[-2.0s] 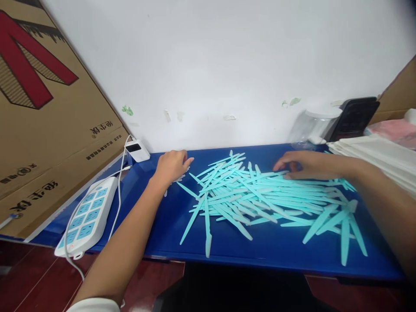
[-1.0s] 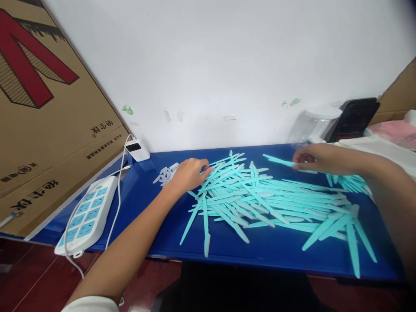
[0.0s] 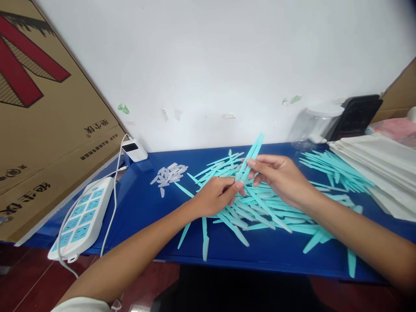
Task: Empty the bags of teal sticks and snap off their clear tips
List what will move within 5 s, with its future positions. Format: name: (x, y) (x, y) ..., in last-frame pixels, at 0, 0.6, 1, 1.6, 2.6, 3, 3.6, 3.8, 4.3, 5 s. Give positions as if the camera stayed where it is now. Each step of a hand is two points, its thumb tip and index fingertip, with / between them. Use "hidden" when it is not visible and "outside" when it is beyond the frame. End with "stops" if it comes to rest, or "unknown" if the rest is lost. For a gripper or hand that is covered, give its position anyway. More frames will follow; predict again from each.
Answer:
pair of teal sticks: (250, 159) (309, 120) (340, 141) (341, 156) hidden hidden hidden hidden hidden hidden
small pile of aligned teal sticks: (337, 171) (337, 171) (337, 171) (337, 171) (335, 173) (333, 172) (329, 163) (327, 163) (337, 172) (337, 172)
left hand: (245, 184)/(244, 199) (238, 178)/(231, 196) (230, 175)/(224, 189) (230, 176)/(222, 189) (230, 179)/(221, 189) (230, 179)/(220, 189) (231, 181)/(219, 190) (231, 180)/(220, 189) (174, 168)/(167, 173) (226, 178)/(213, 177)
right hand: (248, 163)/(247, 168) (291, 131)/(298, 138) (326, 146)/(326, 145) (347, 155)/(328, 153) (318, 172)/(342, 168) (313, 169)/(339, 155) (319, 163)/(340, 161) (321, 164)/(338, 161) (307, 184)/(315, 182) (249, 162)/(260, 171)

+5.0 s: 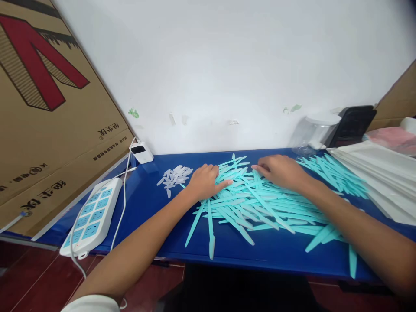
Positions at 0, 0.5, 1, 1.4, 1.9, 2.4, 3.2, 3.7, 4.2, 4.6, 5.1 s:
small bunch of teal sticks: hidden (228, 173) (234, 166) (237, 170) (241, 165) (244, 170) (241, 172) (246, 179) (248, 168) (271, 152) (248, 176)
left hand: (231, 180)/(217, 179) (224, 171)/(218, 176) (224, 159)/(221, 169) (234, 169)/(230, 176) (235, 166)/(231, 178) (244, 168)/(245, 186) (233, 163)/(222, 178) (241, 173)/(225, 187) (213, 148)/(206, 163) (182, 166)/(175, 173) (231, 165)/(232, 165)
right hand: (252, 166)/(263, 175) (252, 166)/(259, 173) (240, 169)/(243, 178) (241, 170)/(243, 170) (238, 173)/(240, 181) (243, 168)/(244, 181) (240, 176)/(243, 188) (240, 179)/(242, 183) (249, 167)/(258, 179) (271, 152)/(279, 161) (252, 182)/(262, 190)

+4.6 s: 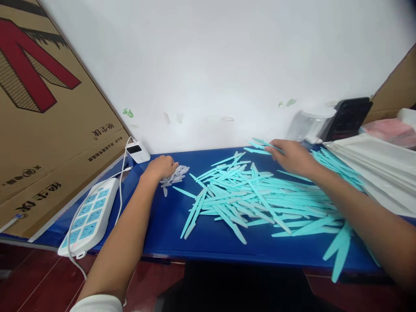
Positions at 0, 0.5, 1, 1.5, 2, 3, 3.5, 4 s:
small bunch of teal sticks: (265, 148) (242, 173) (239, 172) (321, 145) (316, 154) (323, 160) hidden hidden
left hand: (178, 164)/(171, 172) (225, 162)/(226, 162) (226, 165)/(221, 168) (185, 160)/(181, 165) (180, 166)/(178, 168) (189, 166)/(184, 167) stops
right hand: (265, 148)/(274, 157) (245, 178)/(256, 186) (241, 176)/(253, 185) (325, 150)/(328, 156) (310, 154)/(317, 153) (326, 169)/(323, 165) (328, 173)/(332, 163) (328, 167)/(332, 158)

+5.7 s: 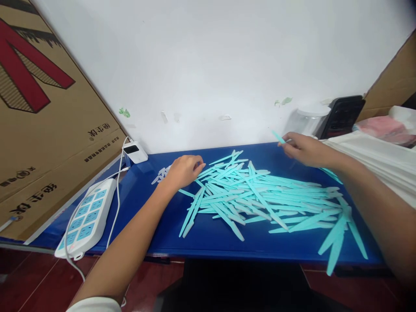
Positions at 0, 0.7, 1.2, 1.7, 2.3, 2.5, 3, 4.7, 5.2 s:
small bunch of teal sticks: (289, 146) (266, 168) (265, 140) (246, 156) (293, 136) (256, 175) (250, 181) (245, 186) (268, 164)
left hand: (203, 165)/(202, 168) (212, 171)/(210, 174) (222, 171)/(220, 175) (243, 180)/(234, 196) (229, 179)/(215, 188) (226, 179)/(217, 184) (227, 177)/(218, 182) (228, 171)/(218, 186) (186, 140)/(179, 154)
right hand: (278, 149)/(281, 150) (260, 181)/(262, 177) (257, 150)/(255, 159) (241, 166)/(240, 172) (265, 144)/(263, 137) (255, 173)/(240, 164) (245, 186)/(255, 188) (240, 198)/(261, 216) (263, 168)/(289, 182)

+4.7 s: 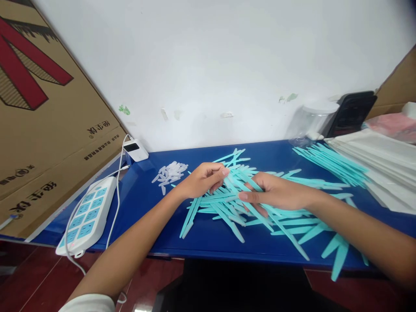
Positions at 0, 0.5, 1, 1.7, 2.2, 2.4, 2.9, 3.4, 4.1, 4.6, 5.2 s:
small bunch of teal sticks: (247, 186) (272, 163) (336, 143) hidden hidden hidden hidden hidden hidden hidden hidden
teal stick: hidden hidden hidden (293, 133) (251, 159) (246, 170) (265, 159) hidden hidden hidden hidden
pair of teal sticks: hidden hidden hidden hidden hidden hidden hidden hidden (276, 170) (270, 152) (252, 156)
left hand: (229, 170)/(218, 185) (186, 137)/(179, 153) (191, 160)/(185, 169) (199, 152)/(193, 159) (230, 172)/(222, 183) (228, 174)/(219, 183) (213, 161)/(204, 172) (183, 163)/(177, 165) (208, 166)/(205, 166) (231, 172)/(229, 179) (239, 175)/(235, 184)
right hand: (241, 199)/(264, 217) (266, 168)/(293, 182) (323, 141)/(344, 148) (281, 130)/(274, 146) (259, 152)/(255, 155) (252, 172)/(246, 167) (270, 159)/(270, 161) unknown

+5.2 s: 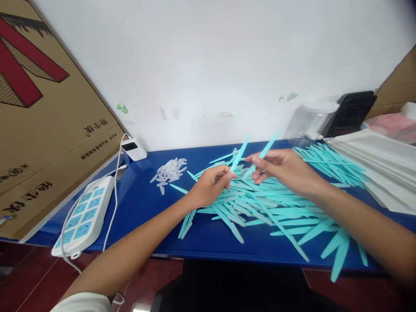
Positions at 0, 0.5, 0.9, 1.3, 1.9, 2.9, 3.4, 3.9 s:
pair of teal sticks: (252, 156) (250, 163) (256, 161) (319, 133) (334, 150) hidden hidden hidden
small pile of aligned teal sticks: (332, 165) (332, 165) (332, 165) (332, 165) (332, 165) (332, 166) (335, 173) (335, 173)
left hand: (238, 175)/(234, 184) (250, 189)/(242, 196) (246, 186)/(240, 196) (233, 173)/(231, 183) (232, 172)/(228, 179) (233, 172)/(229, 179) (209, 162)/(205, 166) (185, 164)/(176, 165)
right hand: (251, 162)/(247, 166) (242, 177)/(240, 180) (250, 163)/(254, 171) (310, 143)/(316, 143) (333, 156)/(319, 150) (318, 167)/(331, 164) (286, 162)/(294, 159) (276, 182)/(290, 182)

